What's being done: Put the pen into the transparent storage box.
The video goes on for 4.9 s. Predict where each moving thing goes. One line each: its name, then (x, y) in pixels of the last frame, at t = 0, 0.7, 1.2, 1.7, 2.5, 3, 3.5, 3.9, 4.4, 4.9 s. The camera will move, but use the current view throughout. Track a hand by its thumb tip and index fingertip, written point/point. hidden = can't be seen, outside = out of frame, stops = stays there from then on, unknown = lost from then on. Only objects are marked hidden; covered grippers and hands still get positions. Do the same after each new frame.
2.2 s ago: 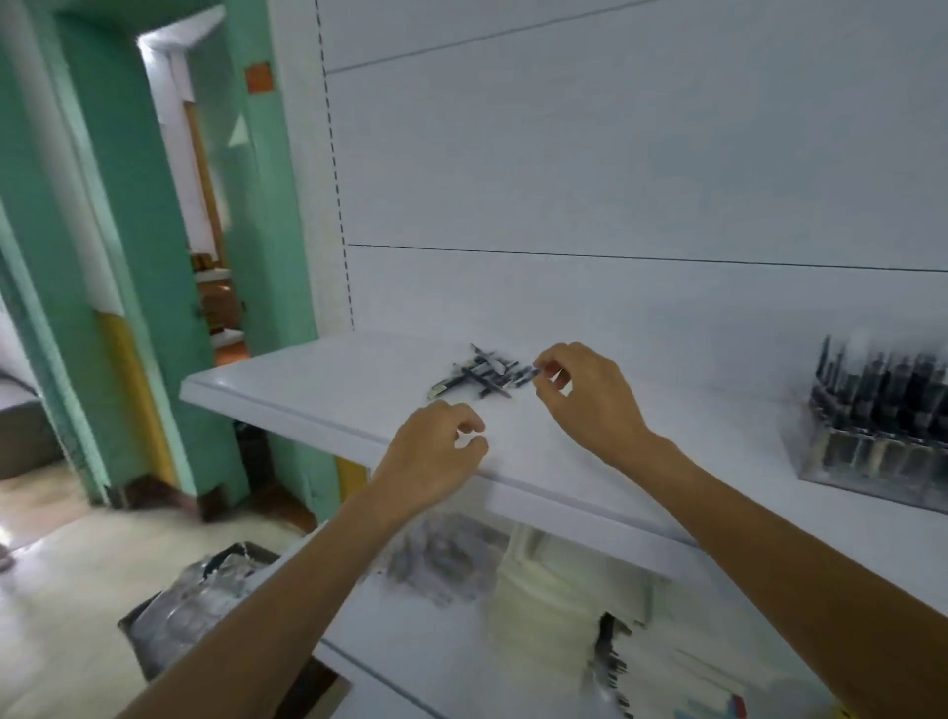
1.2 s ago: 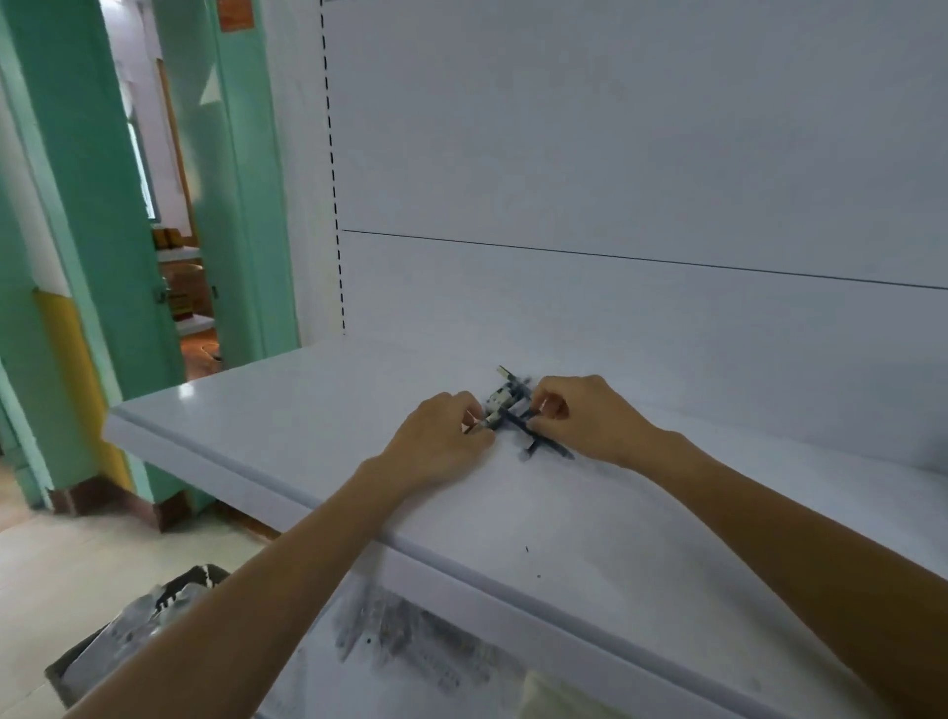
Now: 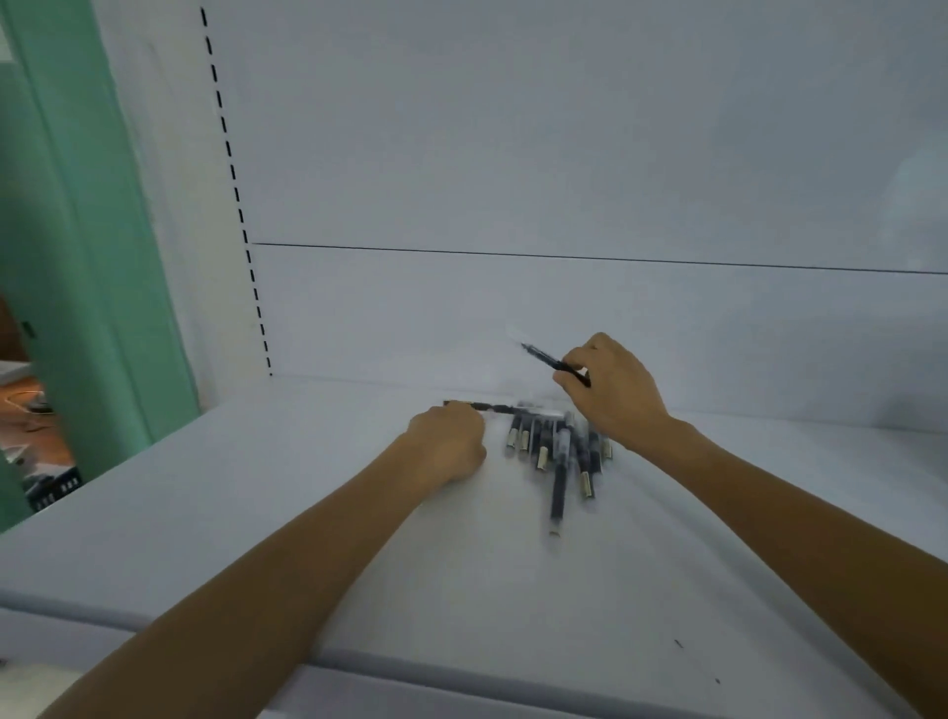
black pen with clear cap: (554, 362) (579, 386) (890, 442) outside outside outside hidden hidden hidden hidden
black pen with clear cap: hidden (492, 444) (764, 461) outside outside outside outside outside outside outside
black pen with clear cap: hidden (507, 448) (778, 472) outside outside outside outside outside outside outside
black pen with clear cap: (483, 406) (455, 408) stops
left hand: (471, 432)/(463, 432) (505, 450)/(479, 473) (774, 470)/(768, 495) outside outside outside outside outside outside outside
right hand: (558, 363)/(562, 362) (572, 388)/(582, 365) (867, 437)/(938, 310) outside outside outside outside outside outside outside

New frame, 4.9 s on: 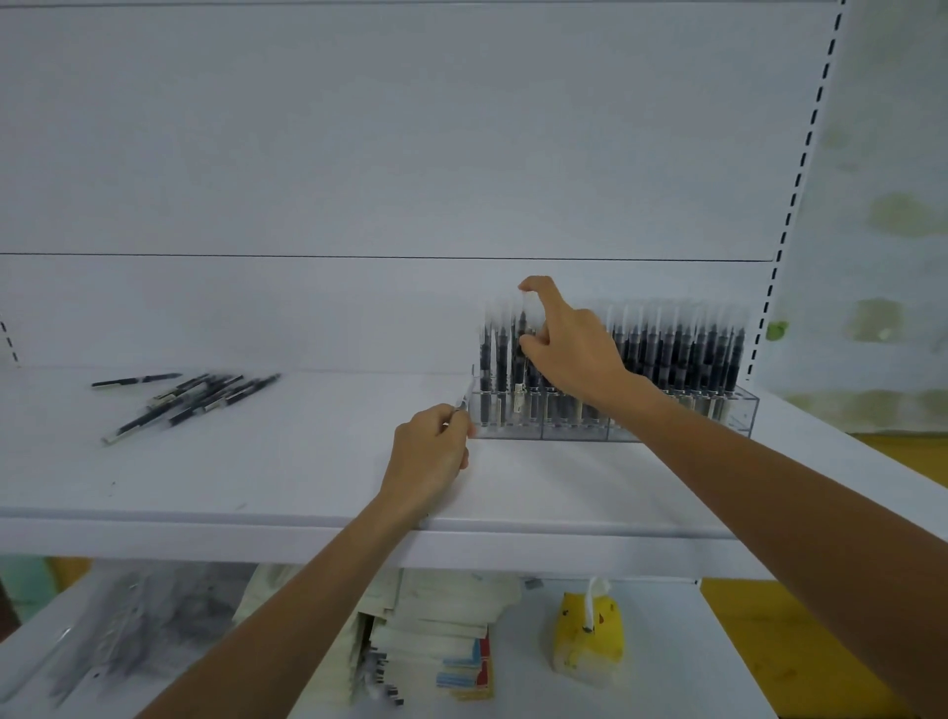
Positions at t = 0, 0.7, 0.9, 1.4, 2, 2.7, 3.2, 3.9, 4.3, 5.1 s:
black pen with clear cap: (458, 411) (485, 385) (514, 384) (557, 325) (534, 360) hidden hidden hidden hidden hidden
black pen with clear cap: (136, 379) (136, 379) (136, 379) (136, 379) (136, 379) (136, 379) (136, 379) (158, 375) (177, 388) (114, 363)
black pen with clear cap: hidden hidden hidden hidden hidden hidden hidden (196, 391) (203, 391) (187, 330)
black pen with clear cap: hidden hidden hidden hidden hidden hidden (191, 389) (191, 389) (189, 391) (121, 364)
left hand: (453, 407)/(473, 429) (495, 375)/(510, 404) (522, 395)/(521, 426) (521, 455)/(516, 445) (522, 453)/(516, 442) (310, 428)/(320, 426) (106, 374)/(123, 371) (144, 374)/(161, 365) (179, 385)/(190, 376) (105, 365)/(96, 374)
right hand: (531, 330)/(521, 283) (485, 372)/(489, 382) (522, 336)/(527, 332) (565, 286)/(577, 251) (531, 322)/(530, 285) (391, 329)/(386, 311) (192, 338)/(187, 339) (201, 364)/(201, 362) (196, 366)/(203, 361) (192, 310)/(187, 316)

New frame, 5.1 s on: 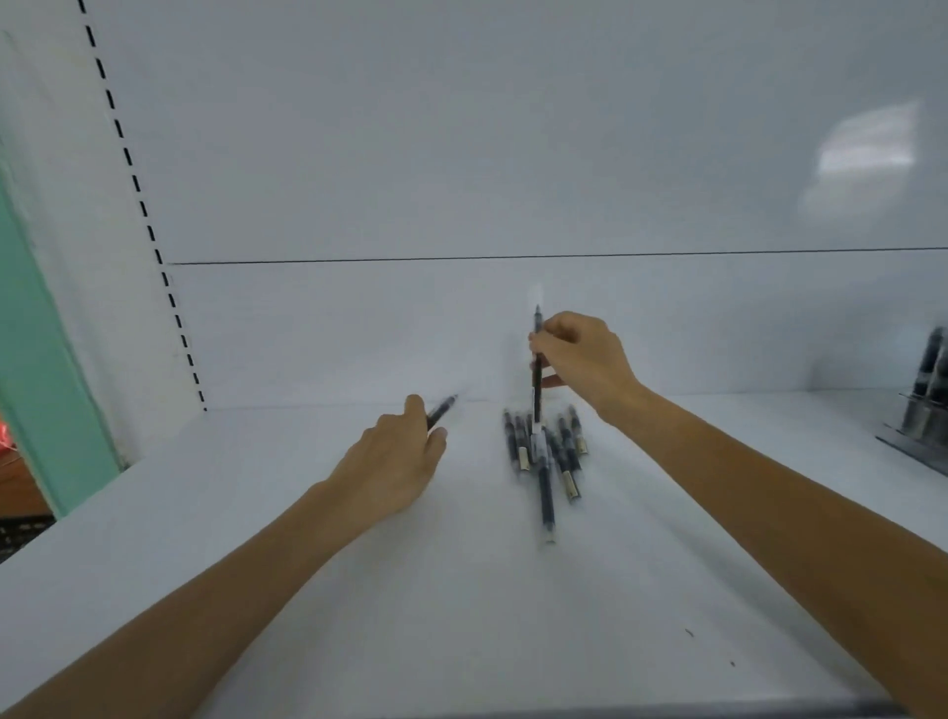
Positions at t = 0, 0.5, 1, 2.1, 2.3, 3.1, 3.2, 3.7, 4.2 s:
black pen with clear cap: (437, 414) outside outside outside outside outside outside outside outside
black pen with clear cap: (538, 365) outside outside outside outside hidden hidden hidden hidden
black pen with clear cap: (440, 414) outside outside outside outside outside outside outside hidden
left hand: (440, 420)/(423, 432) outside outside outside outside outside outside outside outside
right hand: (534, 337)/(530, 345) outside outside outside outside outside outside outside outside

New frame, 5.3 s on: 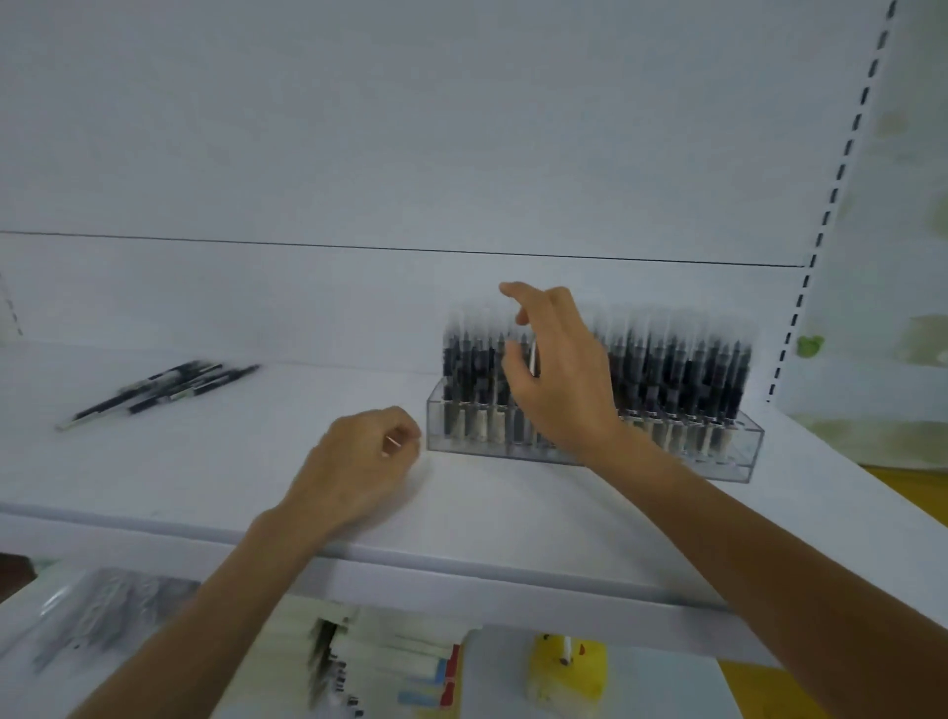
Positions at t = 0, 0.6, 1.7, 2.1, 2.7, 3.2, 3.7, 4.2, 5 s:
black pen with clear cap: hidden hidden (156, 397) (213, 357) (512, 373) (620, 349) (594, 335) (579, 378) hidden
black pen with clear cap: hidden hidden (124, 364) (122, 321) (412, 346) (513, 396) (506, 405) (507, 394) (626, 343)
black pen with clear cap: hidden hidden (139, 372) (125, 323) (416, 352) (518, 400) (512, 409) (515, 404) (518, 398)
left hand: (416, 437)/(426, 438) (74, 396)/(82, 395) (109, 370)/(109, 381) (128, 328)/(98, 349) (403, 356)/(397, 378) (515, 410)/(502, 442) (508, 418)/(499, 445) (511, 411)/(502, 444) (513, 418)/(527, 447)
right hand: (512, 340)/(502, 287) (178, 316)/(171, 293) (130, 385)/(156, 371) (198, 311)/(224, 314) (508, 329)/(528, 275) (622, 315)/(649, 254) (592, 305)/(610, 247) (570, 345)/(584, 289) (633, 310)/(652, 259)

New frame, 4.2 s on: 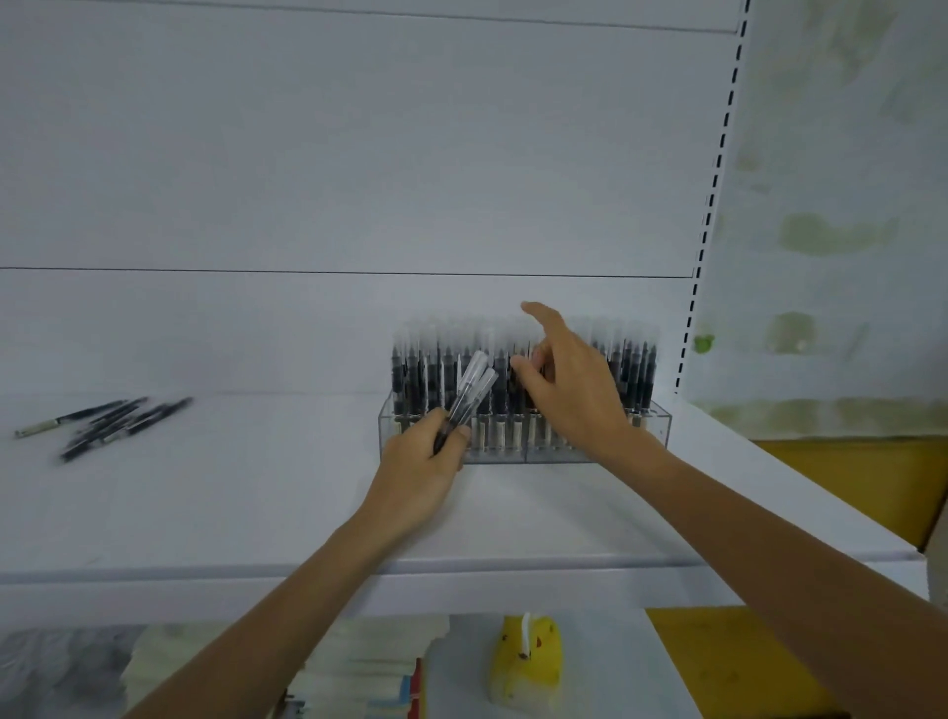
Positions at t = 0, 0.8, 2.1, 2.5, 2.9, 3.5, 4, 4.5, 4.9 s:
black pen with clear cap: (459, 402) (558, 349) hidden hidden hidden hidden hidden hidden hidden
black pen with clear cap: (467, 411) (469, 406) (558, 384) hidden hidden hidden hidden hidden hidden
black pen with clear cap: hidden hidden hidden hidden hidden (92, 419) (125, 411) (110, 325) (416, 393)
black pen with clear cap: hidden hidden hidden hidden hidden (92, 409) (72, 408) (59, 359) (344, 388)
black pen with clear cap: hidden hidden hidden hidden hidden hidden (66, 407) (54, 360) (340, 391)
left hand: (464, 417)/(458, 448) (465, 424)/(481, 449) (534, 475)/(528, 461) (454, 425)/(468, 419) (83, 422)/(99, 419) (99, 410)/(92, 395) (32, 419)/(42, 418) (63, 362)/(39, 382) (334, 401)/(322, 423)
right hand: (512, 353)/(520, 304) (563, 320)/(575, 276) (553, 373)/(548, 320) (514, 361)/(511, 284) (191, 389)/(193, 367) (94, 410)/(97, 401) (119, 382)/(114, 393) (88, 319)/(110, 332) (403, 379)/(439, 311)

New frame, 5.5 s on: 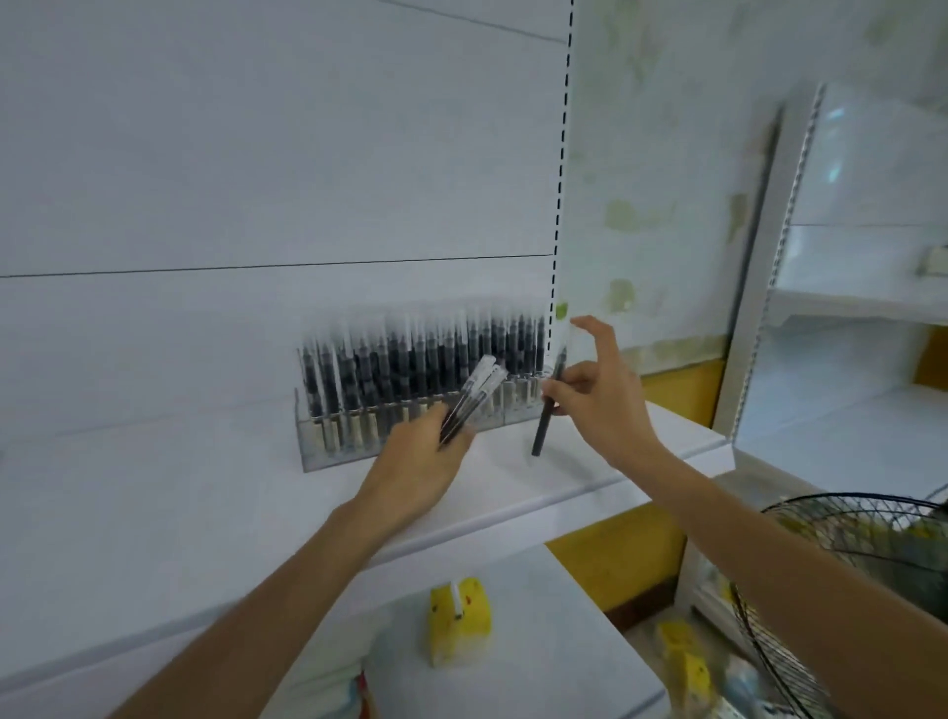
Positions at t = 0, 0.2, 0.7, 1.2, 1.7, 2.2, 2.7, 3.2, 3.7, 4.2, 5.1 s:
black pen with clear cap: (550, 400) (535, 360) (487, 330) (477, 358) hidden hidden hidden hidden hidden hidden hidden
black pen with clear cap: (464, 400) (450, 398) (424, 388) (449, 385) (471, 357) (512, 317) (502, 352) hidden hidden hidden hidden
black pen with clear cap: (471, 406) (457, 401) (439, 394) (465, 392) (483, 364) (478, 395) (484, 387) (531, 348) (519, 346) (509, 349) hidden
left hand: (473, 419)/(456, 443) (458, 411)/(456, 419) (429, 397)/(433, 426) (458, 392)/(461, 419) (485, 365)/(486, 385) (470, 403)/(488, 424) (474, 395)/(488, 421) (530, 396)/(528, 395) (524, 431)/(515, 423) (522, 432)/(511, 423) (214, 480)/(247, 478)
right hand: (542, 379)/(566, 317) (529, 341)/(556, 273) (477, 325)/(486, 264) (470, 340)/(461, 298) (477, 346)/(480, 311) (508, 290)/(514, 254) (500, 345)/(493, 287) (521, 305)/(525, 273) (509, 291)/(502, 275) (502, 313)/(495, 276) (230, 392)/(218, 366)

